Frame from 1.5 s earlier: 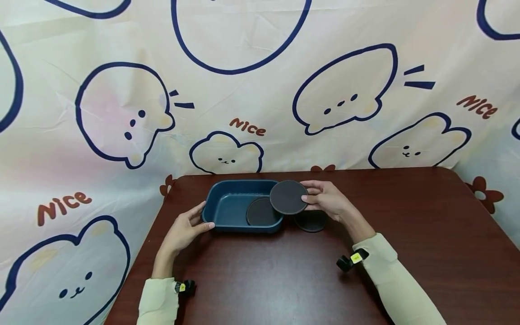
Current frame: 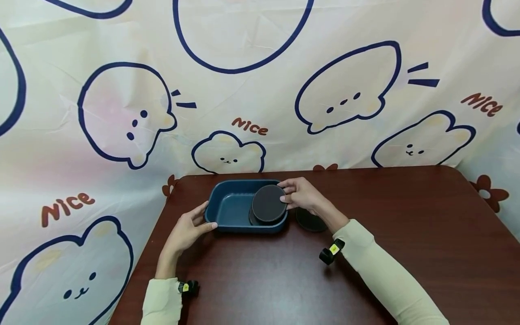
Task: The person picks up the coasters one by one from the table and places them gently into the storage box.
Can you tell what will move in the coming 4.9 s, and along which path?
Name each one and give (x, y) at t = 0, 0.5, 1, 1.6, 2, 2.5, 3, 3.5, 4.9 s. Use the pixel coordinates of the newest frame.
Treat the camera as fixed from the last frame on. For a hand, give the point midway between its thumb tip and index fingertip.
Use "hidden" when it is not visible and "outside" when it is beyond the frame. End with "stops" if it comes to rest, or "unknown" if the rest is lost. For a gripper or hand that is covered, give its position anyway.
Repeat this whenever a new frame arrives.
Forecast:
round black coaster: (311, 218) (311, 218) (311, 218) (311, 218) (311, 218) (314, 217) (319, 214) (321, 213) (308, 195)
right hand: (273, 192) (272, 191) (292, 183) (315, 192) (314, 199) (310, 209) (318, 203) (321, 200) (315, 186)

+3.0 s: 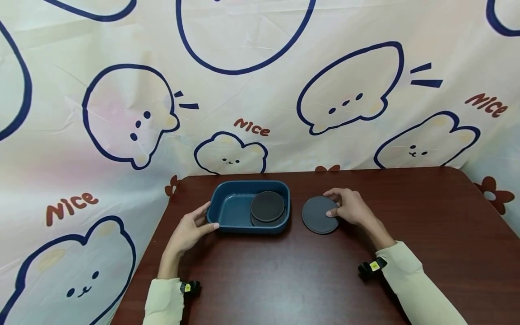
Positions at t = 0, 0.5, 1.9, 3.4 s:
round black coaster: (321, 215) (323, 214) (310, 195) hidden
right hand: (320, 204) (323, 201) (317, 187) unknown

